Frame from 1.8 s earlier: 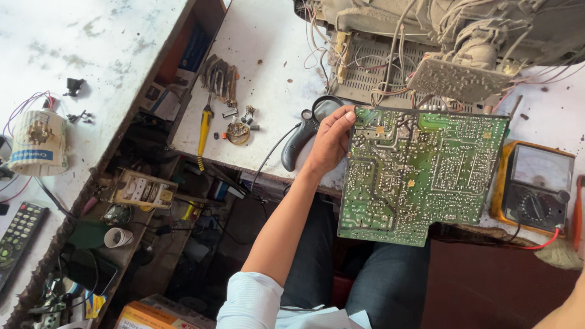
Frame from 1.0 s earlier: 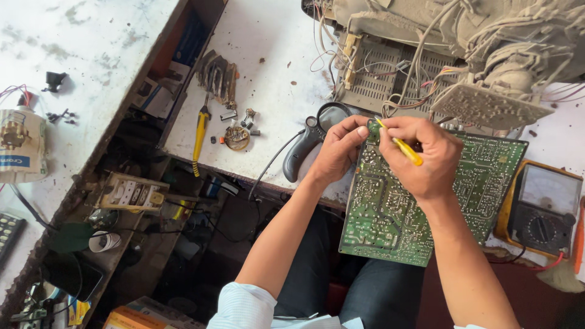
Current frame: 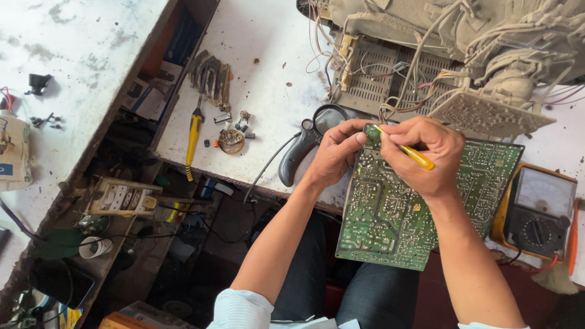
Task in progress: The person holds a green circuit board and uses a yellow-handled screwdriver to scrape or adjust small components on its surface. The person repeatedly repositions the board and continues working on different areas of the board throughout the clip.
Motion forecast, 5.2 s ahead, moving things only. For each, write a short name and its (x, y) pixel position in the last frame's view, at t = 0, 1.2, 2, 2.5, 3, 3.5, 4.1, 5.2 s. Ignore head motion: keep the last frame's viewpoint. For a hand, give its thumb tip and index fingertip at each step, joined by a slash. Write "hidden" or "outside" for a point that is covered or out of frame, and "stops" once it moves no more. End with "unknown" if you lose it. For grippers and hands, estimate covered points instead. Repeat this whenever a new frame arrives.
small yellow-handled screwdriver: (405, 148) (419, 145) (409, 151) (406, 149) (406, 149) (422, 155) (402, 165) (401, 168)
right hand: (385, 135)/(398, 143) (390, 132)/(404, 138) (387, 134)/(399, 142) (387, 137)/(399, 146) (388, 137)/(398, 145) (402, 134)/(414, 145) (384, 146)/(399, 158) (382, 146)/(397, 159)

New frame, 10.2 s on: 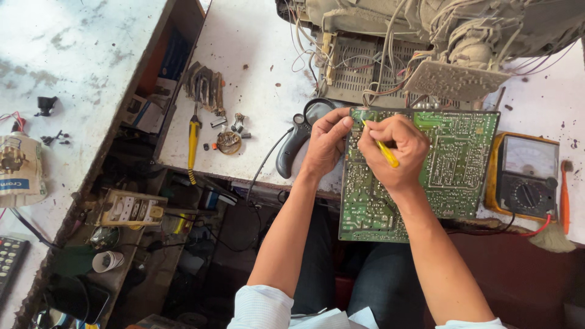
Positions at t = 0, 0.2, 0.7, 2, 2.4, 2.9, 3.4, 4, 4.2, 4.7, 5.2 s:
green circuit board: (415, 172) (414, 169) (412, 169) (404, 158) (411, 166) stops
small yellow-handled screwdriver: (380, 144) (376, 143) (380, 145) (376, 132) (376, 139) (372, 138) (370, 139) (372, 141) stops

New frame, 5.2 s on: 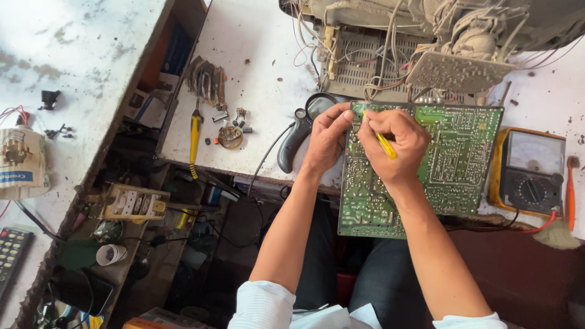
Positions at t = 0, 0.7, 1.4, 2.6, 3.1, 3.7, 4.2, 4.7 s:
small yellow-handled screwdriver: (380, 136) (379, 139) (404, 141) hidden (442, 179) (414, 178) (429, 148) (427, 160)
orange toothbrush: (571, 194) (571, 194) (571, 194) hidden (409, 142) (377, 145) (404, 114) (401, 115)
right hand: (364, 119)/(377, 128) (364, 121)/(378, 131) (390, 127)/(405, 133) outside/(581, 177) (427, 159)/(431, 158) (393, 162)/(398, 142) (408, 134)/(414, 145) (400, 142)/(410, 154)

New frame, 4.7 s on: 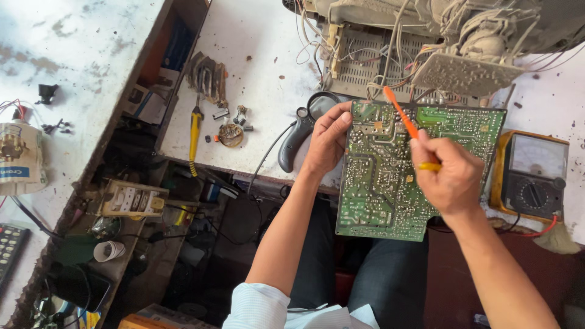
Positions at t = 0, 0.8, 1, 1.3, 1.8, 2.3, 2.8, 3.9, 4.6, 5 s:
small yellow-handled screwdriver: (431, 167) (400, 169) (435, 163) (433, 160) (429, 155) (426, 150) (385, 144) (390, 145) (402, 146) (411, 146)
orange toothbrush: (406, 121) (386, 129) (416, 120) (485, 155) (567, 197) (559, 191) stops
left hand: (347, 117)/(361, 108) (341, 115)/(359, 106) (334, 112)/(360, 105) (334, 113)/(359, 105) (345, 116)/(359, 106) (348, 125)/(357, 104) stops
right hand: (404, 147)/(414, 160) (387, 150)/(395, 155) (417, 146)/(420, 148) (523, 177)/(525, 181) (546, 175)/(542, 179) (416, 147)/(408, 142) (369, 133)/(380, 135) (373, 134)/(383, 137) (384, 133)/(396, 138) (389, 130)/(403, 138)

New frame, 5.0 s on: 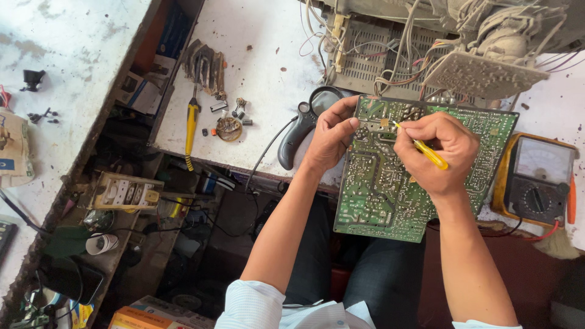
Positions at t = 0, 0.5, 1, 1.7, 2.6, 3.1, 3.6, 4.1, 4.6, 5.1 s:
small yellow-handled screwdriver: (420, 145) (389, 139) (398, 149) (392, 148) (376, 153) (375, 155) (378, 157) (408, 160) (381, 158) (379, 159)
right hand: (398, 127)/(412, 136) (371, 124)/(381, 128) (380, 132)/(391, 138) (375, 130)/(387, 138) (366, 131)/(377, 140) (367, 131)/(378, 143) (367, 134)/(378, 142) (393, 143)/(402, 147) (369, 140)/(380, 147) (365, 139)/(377, 147)

